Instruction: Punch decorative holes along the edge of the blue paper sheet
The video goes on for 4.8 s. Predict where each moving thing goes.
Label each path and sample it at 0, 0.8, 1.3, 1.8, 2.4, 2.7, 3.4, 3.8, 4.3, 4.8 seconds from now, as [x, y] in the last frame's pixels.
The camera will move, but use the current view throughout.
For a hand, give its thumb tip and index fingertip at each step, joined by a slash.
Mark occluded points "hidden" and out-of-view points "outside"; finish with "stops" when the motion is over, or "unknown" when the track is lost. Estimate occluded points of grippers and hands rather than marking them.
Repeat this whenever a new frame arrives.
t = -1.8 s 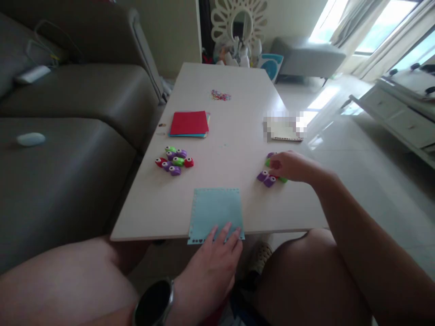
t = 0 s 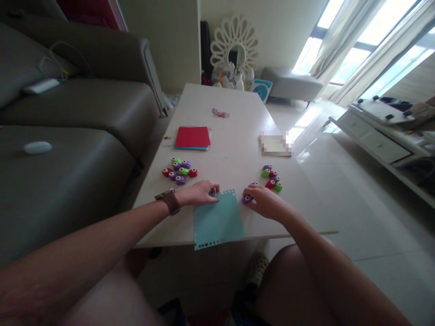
purple craft punch: [247, 198] [240, 196] [239, 198] [238, 199] [240, 200] [238, 198] [238, 198] [238, 198] [241, 193] [247, 193]
left hand: [218, 202]/[217, 197] [218, 199]/[218, 197] [218, 199]/[219, 196] [220, 198]/[224, 188] [223, 213]/[232, 206] [223, 213]/[232, 202] [222, 214]/[237, 199] [221, 214]/[235, 197] [219, 214]/[229, 203] [217, 215]/[227, 203]
right hand: [249, 202]/[246, 202] [242, 199]/[240, 198] [241, 201]/[240, 200] [237, 198]/[238, 197] [238, 198]/[240, 200] [237, 197]/[238, 199] [237, 197]/[238, 197] [236, 197]/[238, 197] [242, 194]/[242, 193] [247, 193]/[240, 194]

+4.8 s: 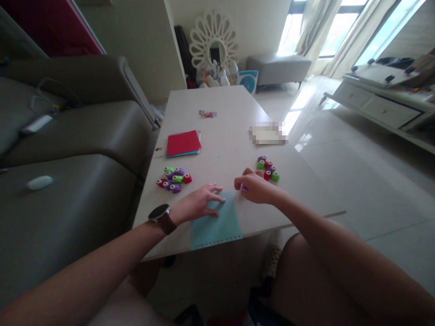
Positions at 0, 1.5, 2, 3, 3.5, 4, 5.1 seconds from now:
purple craft punch: [244, 188] [229, 189] [218, 187] [196, 183] [185, 181] stops
left hand: [218, 216]/[226, 202] [223, 198]/[224, 182] [216, 193]/[224, 184] [196, 187]/[200, 183] [211, 207]/[215, 203] [210, 207]/[216, 203] [207, 202]/[208, 195]
right hand: [244, 189]/[238, 191] [232, 193]/[227, 185] [224, 189]/[226, 187] [264, 159]/[262, 158] [262, 162]/[259, 162] [263, 160]/[261, 161] [271, 155]/[269, 155]

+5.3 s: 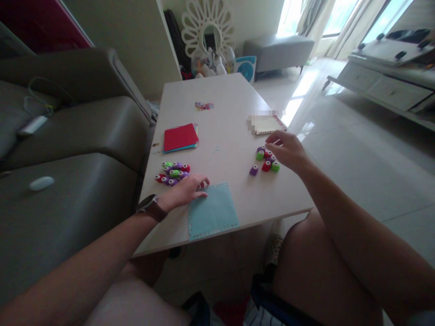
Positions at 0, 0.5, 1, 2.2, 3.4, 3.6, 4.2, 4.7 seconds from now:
purple craft punch: [254, 170] [254, 170] [254, 170] [235, 181] [231, 193] stops
left hand: [206, 195]/[208, 188] [206, 196]/[207, 189] [207, 196]/[206, 189] [214, 189]/[214, 187] [222, 208]/[221, 197] [220, 215]/[222, 201] [220, 216]/[222, 201] [221, 215]/[228, 188]
right hand: [268, 146]/[267, 146] [263, 150]/[263, 151] [258, 162]/[258, 163] [236, 185]/[234, 182] [231, 193]/[232, 192] [230, 193]/[232, 194] [230, 190]/[232, 191] [226, 192]/[231, 190]

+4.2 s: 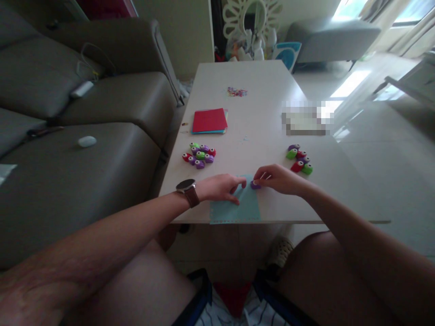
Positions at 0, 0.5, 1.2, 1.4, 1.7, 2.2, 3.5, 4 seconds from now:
purple craft punch: [255, 185] [253, 184] [261, 179] [261, 174] [271, 171] [270, 175] [232, 167] [211, 162]
left hand: [238, 205]/[243, 191] [240, 204]/[251, 180] [240, 206]/[249, 177] [239, 205]/[246, 185] [239, 205]/[245, 188] [240, 204]/[245, 188] [234, 171]/[231, 167] [212, 163]/[213, 160]
right hand: [253, 183]/[255, 184] [249, 183]/[253, 183] [259, 175]/[263, 177] [260, 176]/[261, 173] [271, 174]/[269, 172] [268, 180]/[258, 175] [250, 179]/[247, 173] [249, 185]/[243, 185]

